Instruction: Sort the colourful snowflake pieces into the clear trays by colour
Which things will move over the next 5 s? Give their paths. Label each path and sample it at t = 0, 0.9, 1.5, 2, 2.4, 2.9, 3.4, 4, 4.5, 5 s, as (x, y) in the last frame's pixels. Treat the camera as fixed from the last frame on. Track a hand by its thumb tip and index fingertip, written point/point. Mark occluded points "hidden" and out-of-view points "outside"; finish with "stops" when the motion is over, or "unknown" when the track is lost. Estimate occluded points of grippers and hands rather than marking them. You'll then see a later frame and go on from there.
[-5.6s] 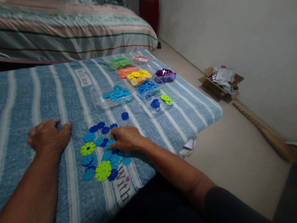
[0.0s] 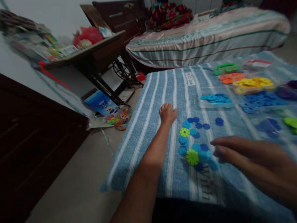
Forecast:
light blue snowflake piece: (193, 132) (191, 128) (221, 95) hidden hidden hidden hidden hidden hidden hidden
light blue snowflake piece: hidden hidden (192, 129) (192, 129) (202, 116) hidden hidden hidden hidden hidden
right hand: (209, 145)/(205, 145) (190, 131)/(193, 130) (214, 97)/(211, 96) (190, 131)/(191, 131) (200, 116)/(200, 118) (189, 122)/(184, 119) (194, 124)/(192, 122) (194, 121)/(194, 125) (195, 113)/(194, 113) (184, 125)/(185, 126)

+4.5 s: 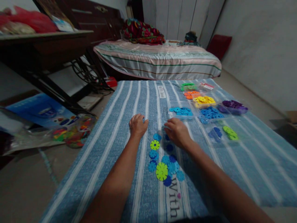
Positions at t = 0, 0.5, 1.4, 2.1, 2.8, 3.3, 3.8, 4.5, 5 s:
lime green snowflake piece: (155, 145) (155, 145) (155, 145) (155, 145) (153, 141) (158, 138) (228, 122) hidden hidden
light blue snowflake piece: (157, 137) (157, 137) (158, 137) (171, 119) hidden hidden hidden hidden hidden
right hand: (166, 127)/(165, 127) (157, 139)/(157, 140) (160, 139)/(159, 138) (171, 119)/(169, 123) (151, 147)/(154, 141) (159, 139)/(159, 142) (229, 121)/(228, 125) (198, 138)/(196, 138) (161, 175)/(160, 166)

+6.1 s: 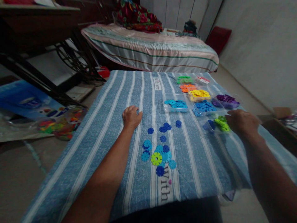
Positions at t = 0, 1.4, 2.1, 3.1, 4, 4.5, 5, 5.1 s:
lime green snowflake piece: (156, 159) hidden (218, 124) stops
dark blue snowflake piece: (166, 149) (166, 149) (166, 149) (167, 143) (169, 140) stops
light blue snowflake piece: hidden (166, 157) (166, 157) (166, 157) (166, 155) (179, 107) hidden hidden

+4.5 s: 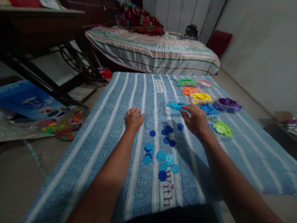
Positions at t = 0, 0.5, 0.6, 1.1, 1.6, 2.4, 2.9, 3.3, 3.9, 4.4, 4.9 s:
light blue snowflake piece: (169, 159) (169, 157) (169, 158) (169, 155) (177, 129) hidden hidden hidden hidden hidden hidden
light blue snowflake piece: (160, 156) (160, 156) (160, 156) (160, 156) (160, 156) (160, 156) (168, 139) hidden hidden hidden hidden
light blue snowflake piece: hidden hidden hidden hidden hidden hidden (160, 158) (160, 158) (162, 156) (159, 136) hidden
right hand: (181, 113)/(178, 114) (169, 160)/(167, 154) (169, 164)/(167, 156) (171, 158)/(169, 156) (176, 127)/(176, 129) (160, 160)/(160, 155) (166, 138)/(166, 141) (165, 137)/(164, 135) (163, 153)/(163, 154) (158, 136)/(158, 136) (148, 151)/(149, 152)

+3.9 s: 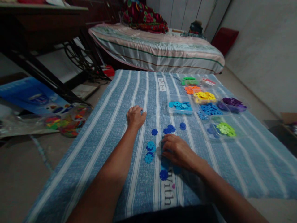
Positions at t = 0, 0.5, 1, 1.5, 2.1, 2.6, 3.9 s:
light blue snowflake piece: (163, 155) (161, 135) hidden hidden hidden hidden hidden
light blue snowflake piece: (151, 146) (151, 146) (150, 147) (181, 106) hidden hidden hidden
right hand: (164, 152)/(164, 153) (160, 135)/(160, 135) (150, 149)/(151, 150) (177, 109)/(174, 109) (151, 153)/(151, 148) (148, 153)/(151, 148) (151, 157)/(154, 155)

